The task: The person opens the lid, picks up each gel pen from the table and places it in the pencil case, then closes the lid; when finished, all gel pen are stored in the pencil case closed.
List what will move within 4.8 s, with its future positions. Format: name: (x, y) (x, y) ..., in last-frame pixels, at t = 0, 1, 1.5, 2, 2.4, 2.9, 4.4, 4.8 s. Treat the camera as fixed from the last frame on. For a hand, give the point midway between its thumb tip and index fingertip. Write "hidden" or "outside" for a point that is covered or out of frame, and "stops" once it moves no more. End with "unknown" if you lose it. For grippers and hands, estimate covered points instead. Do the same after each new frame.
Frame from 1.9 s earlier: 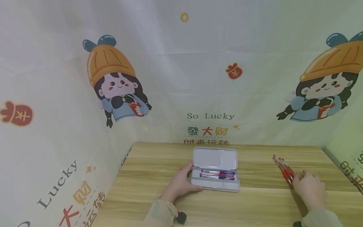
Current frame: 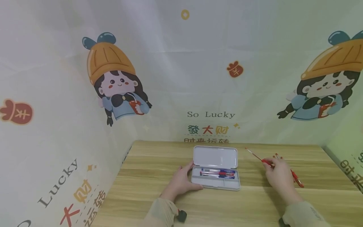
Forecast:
red gel pen: (261, 160) (220, 166) (215, 172) stops
right hand: (253, 159) (219, 164) (213, 170) (212, 170) (216, 164) (232, 156) (285, 167) (285, 172)

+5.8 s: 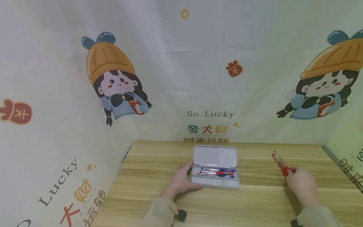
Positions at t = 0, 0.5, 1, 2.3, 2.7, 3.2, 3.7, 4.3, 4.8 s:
red gel pen: (286, 167) (266, 159) (241, 155) (215, 169) stops
right hand: (278, 166) (259, 159) (238, 156) (214, 165) (213, 165) (222, 157) (244, 154) (269, 157) (278, 163)

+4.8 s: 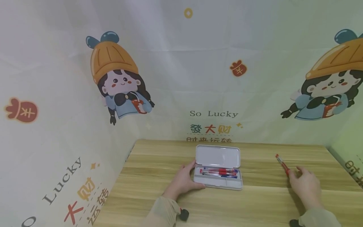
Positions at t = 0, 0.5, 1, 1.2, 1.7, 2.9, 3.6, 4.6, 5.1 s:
red gel pen: (288, 169) (288, 169) (289, 170) (289, 169) (270, 160) (221, 164) (217, 171) stops
right hand: (282, 164) (282, 169) (281, 171) (280, 168) (262, 161) (222, 164) (219, 170) (227, 162) (248, 156)

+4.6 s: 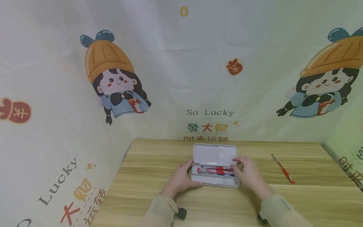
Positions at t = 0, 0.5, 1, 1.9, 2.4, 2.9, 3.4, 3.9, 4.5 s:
red gel pen: (283, 169) (283, 169) (283, 169) (283, 169) (284, 169) (272, 162) (253, 156) (226, 158) (216, 166)
right hand: (224, 160) (245, 154) (262, 156) (276, 166) (275, 167) (265, 161) (245, 156) (224, 158) (214, 164)

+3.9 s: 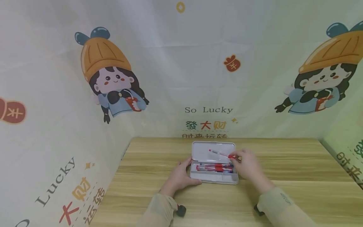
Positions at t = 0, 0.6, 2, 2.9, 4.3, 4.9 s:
red gel pen: (225, 155) (215, 163) (214, 165) (214, 165) hidden hidden
white pencil case with hinged lid: (214, 163) (214, 163) (214, 162) (214, 165) (213, 171) (213, 172)
right hand: (223, 156) (213, 161) (220, 136) (219, 143) (219, 170) (219, 173)

